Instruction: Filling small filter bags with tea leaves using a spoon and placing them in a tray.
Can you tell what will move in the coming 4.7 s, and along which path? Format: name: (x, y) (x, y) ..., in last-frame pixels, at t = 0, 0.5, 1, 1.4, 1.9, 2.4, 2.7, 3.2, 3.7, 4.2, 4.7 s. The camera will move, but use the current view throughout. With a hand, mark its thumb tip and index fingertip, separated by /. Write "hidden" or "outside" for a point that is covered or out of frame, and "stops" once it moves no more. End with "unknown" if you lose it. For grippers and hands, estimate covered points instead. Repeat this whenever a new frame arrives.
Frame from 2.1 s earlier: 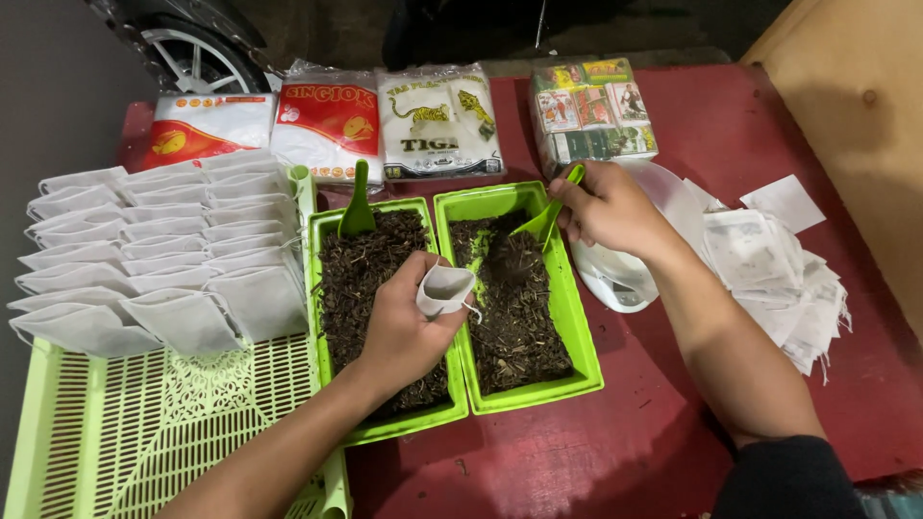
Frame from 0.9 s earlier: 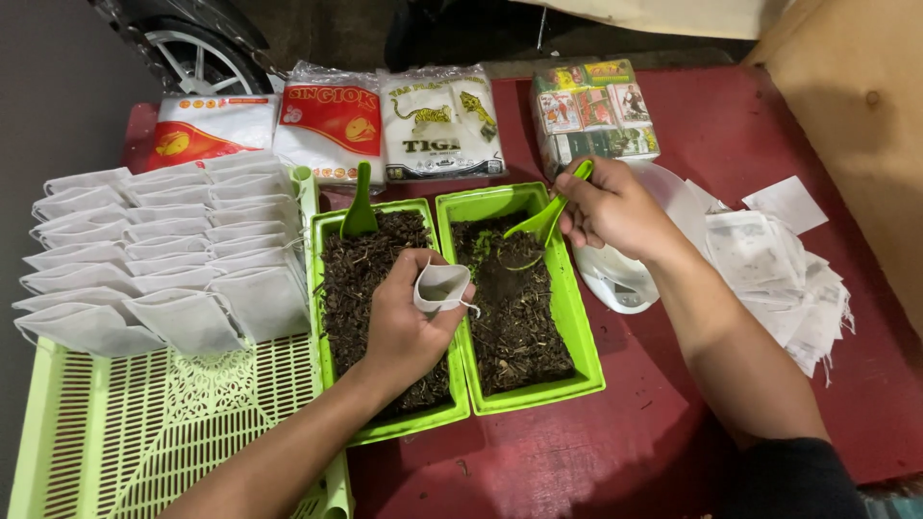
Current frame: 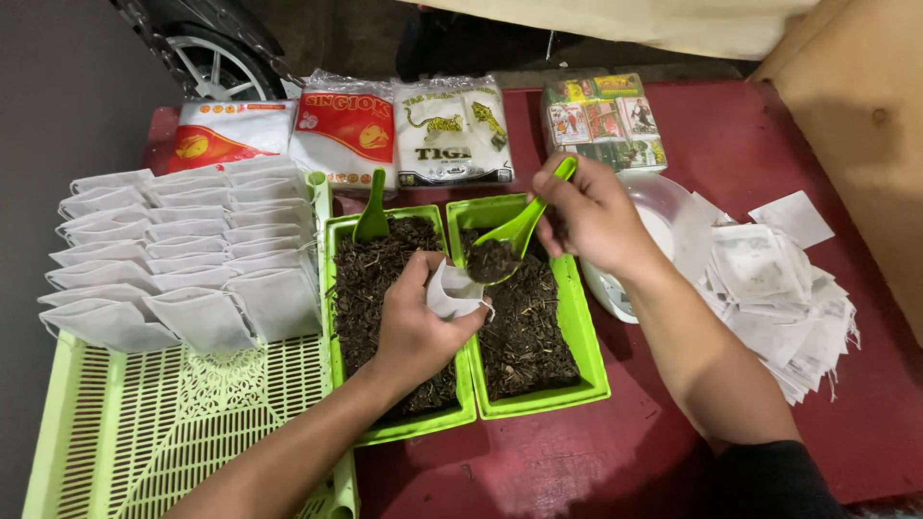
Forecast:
green plastic spoon: (516, 231) (499, 248) (486, 262) (488, 259) (486, 258) stops
right hand: (539, 177)/(534, 194) (522, 201)/(516, 221) (501, 224)/(499, 244) (504, 225)/(501, 242) (504, 224)/(501, 240) (507, 228)/(501, 245) (506, 224)/(503, 240) (507, 227)/(503, 245) (513, 224)/(509, 244) (515, 223)/(510, 240) (520, 222)/(514, 237)

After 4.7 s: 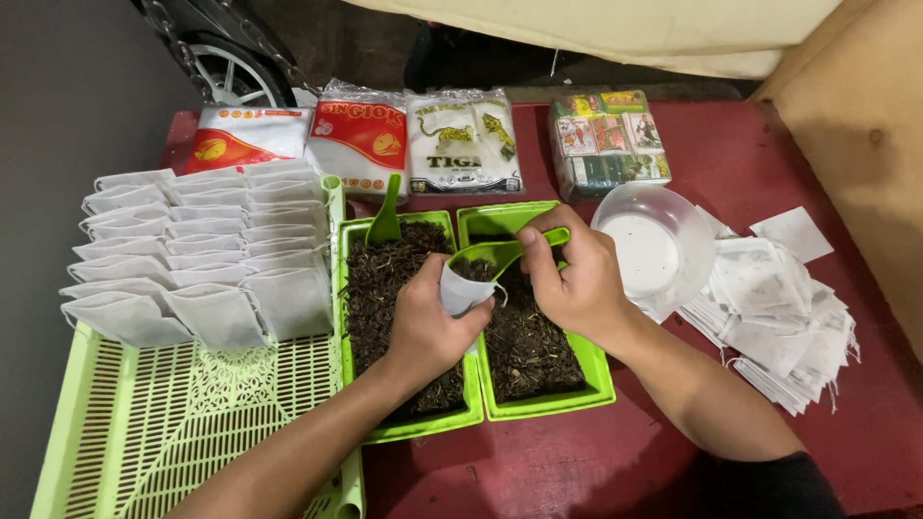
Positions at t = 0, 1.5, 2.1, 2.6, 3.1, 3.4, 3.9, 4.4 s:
green plastic spoon: (500, 255) (490, 270) (480, 279) (535, 240) (526, 252) (515, 248) (509, 255) (502, 263)
left hand: (485, 305)/(466, 275) (492, 307)/(470, 269) (487, 309)/(449, 254) (462, 302)/(452, 267) (462, 303)/(451, 271) stops
right hand: (533, 228)/(526, 243) (514, 271)/(506, 274) (510, 303)/(504, 296) (566, 213)/(562, 220) (532, 241)/(538, 233) (527, 246)/(530, 247) (514, 236)/(516, 228) (509, 255)/(505, 254)

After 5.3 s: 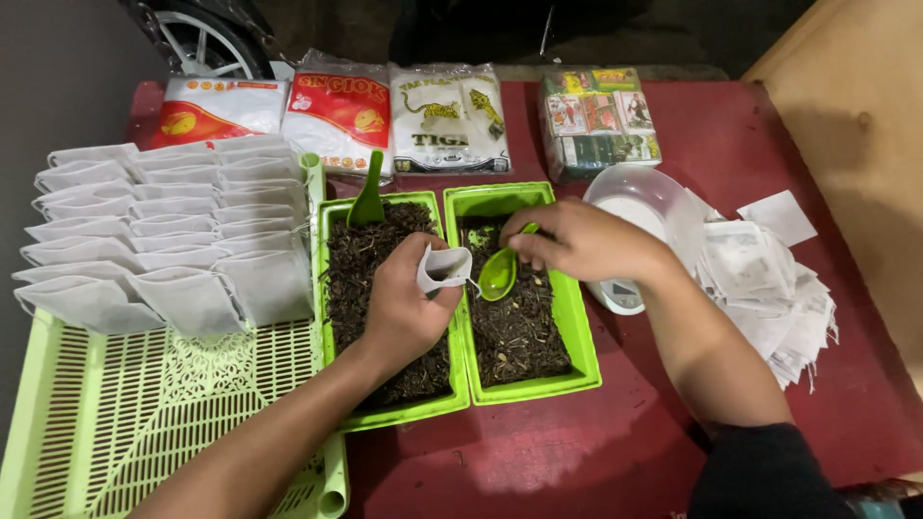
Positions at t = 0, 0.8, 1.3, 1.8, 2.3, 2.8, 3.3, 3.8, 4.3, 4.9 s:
green plastic spoon: (505, 265) (507, 290) (505, 225) (504, 208) (491, 254) (498, 295) (520, 270) (536, 237) (541, 225) (546, 223)
left hand: (453, 279)/(451, 259) (454, 281)/(451, 254) (454, 279)/(429, 235) (452, 283)/(436, 243) stops
right hand: (517, 240)/(507, 246) (513, 260)/(505, 262) (515, 208)/(513, 206) (523, 204)/(523, 201) (499, 240)/(495, 239) (492, 272)/(482, 275) (525, 232)/(511, 239) (549, 186)/(546, 204) (557, 172)/(554, 189) (561, 170)/(559, 191)

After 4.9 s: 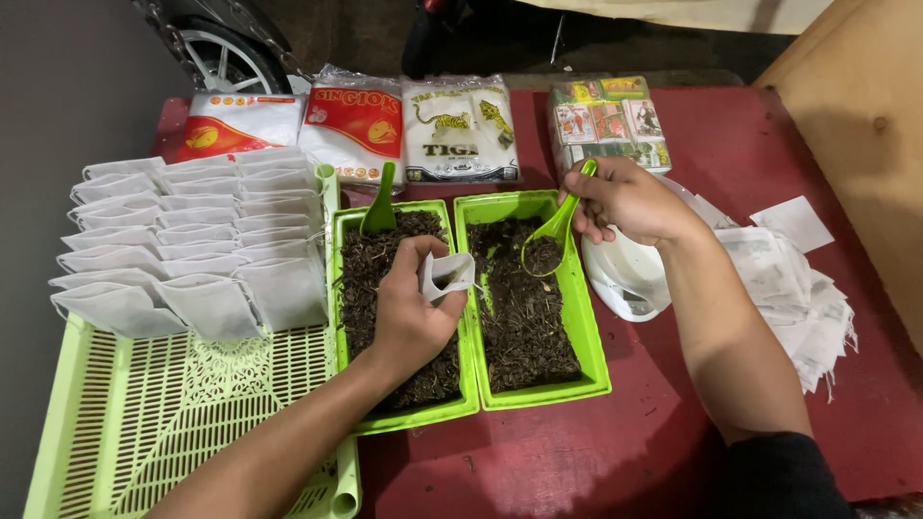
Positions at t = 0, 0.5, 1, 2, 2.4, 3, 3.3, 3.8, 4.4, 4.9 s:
green plastic spoon: (554, 231) (529, 228) (502, 243) (461, 228) (469, 230) (473, 235) (467, 245) stops
left hand: (458, 288)/(444, 256) (464, 290)/(450, 256) (476, 290)/(459, 255) (467, 265)/(438, 231) (467, 272)/(436, 228) (471, 291)/(451, 241) (470, 293)/(449, 241) (463, 281)/(426, 208) (468, 283)/(436, 220) (462, 286)/(433, 223)
right hand: (568, 179)/(567, 198) (561, 174)/(548, 193) (534, 196)/(524, 217) (477, 191)/(476, 212) (492, 190)/(485, 214) (495, 190)/(490, 214) (479, 215)/(478, 231) (489, 207)/(479, 221) (484, 222)/(476, 238) (487, 215)/(478, 234)

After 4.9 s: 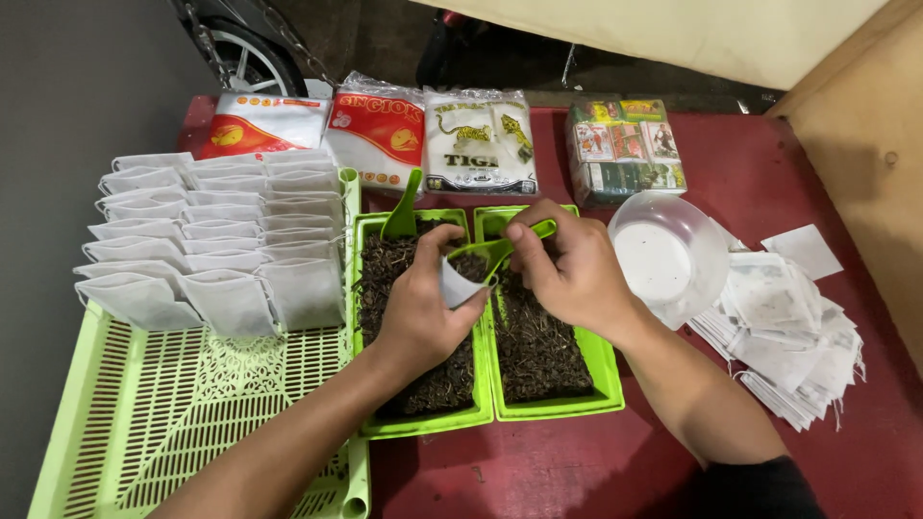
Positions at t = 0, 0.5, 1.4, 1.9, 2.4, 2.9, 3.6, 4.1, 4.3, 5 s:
green plastic spoon: (493, 252) (494, 255) (487, 262) (492, 252) (528, 244) (528, 248) (545, 240) (564, 232) (574, 227) (574, 227)
small white filter bag: (460, 284) (461, 285) (457, 285) (455, 282) (458, 281) (458, 281) (493, 285) (492, 276) (488, 265) (498, 264)
left hand: (483, 296)/(458, 232) (482, 291)/(461, 230) (481, 286)/(459, 229) (480, 284)/(455, 228) (480, 286)/(459, 236) (481, 288)/(458, 236) (509, 325)/(490, 262) (508, 311)/(501, 283) (504, 303)/(503, 292) (515, 308)/(514, 309)
right hand: (516, 227)/(507, 245) (518, 227)/(511, 246) (511, 247)/(498, 252) (524, 239)/(514, 241) (544, 218)/(542, 222) (561, 213)/(566, 198) (508, 267)/(496, 265) (524, 254)/(511, 253) (511, 271)/(498, 201) (518, 289)/(530, 274)

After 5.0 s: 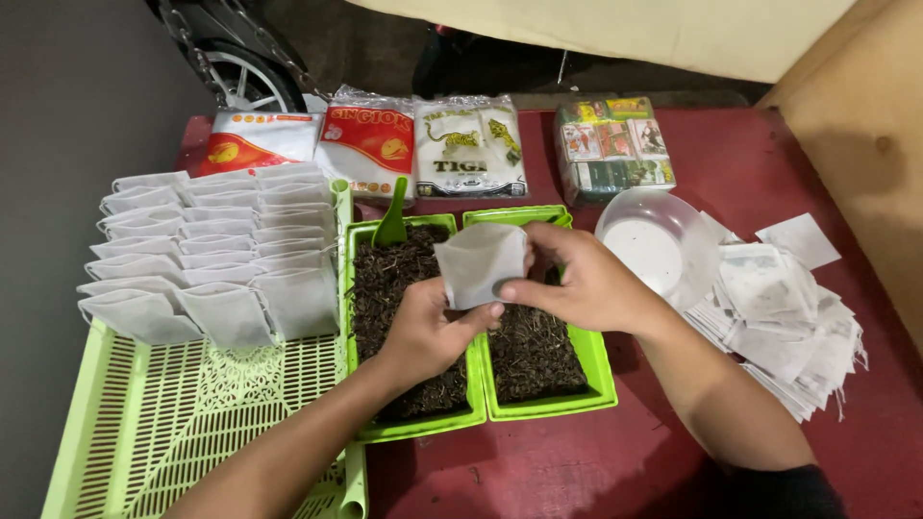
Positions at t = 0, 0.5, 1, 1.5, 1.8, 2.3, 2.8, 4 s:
small white filter bag: (482, 265) (483, 263) (474, 275) (486, 273) (490, 266) (485, 292) (469, 266) (463, 263)
left hand: (501, 308)/(500, 309) (498, 303)/(500, 310) (482, 290)/(487, 305) (490, 307)/(492, 305) (465, 280)/(475, 261) (464, 288)/(475, 262) (495, 310)/(494, 300) (500, 311)/(480, 274)
right hand: (502, 289)/(513, 274) (511, 273)/(518, 278) (490, 286)/(488, 285) (505, 274)/(512, 279) (517, 288)/(505, 285) (485, 303)/(475, 274) (490, 305)/(493, 265) (501, 281)/(499, 271)

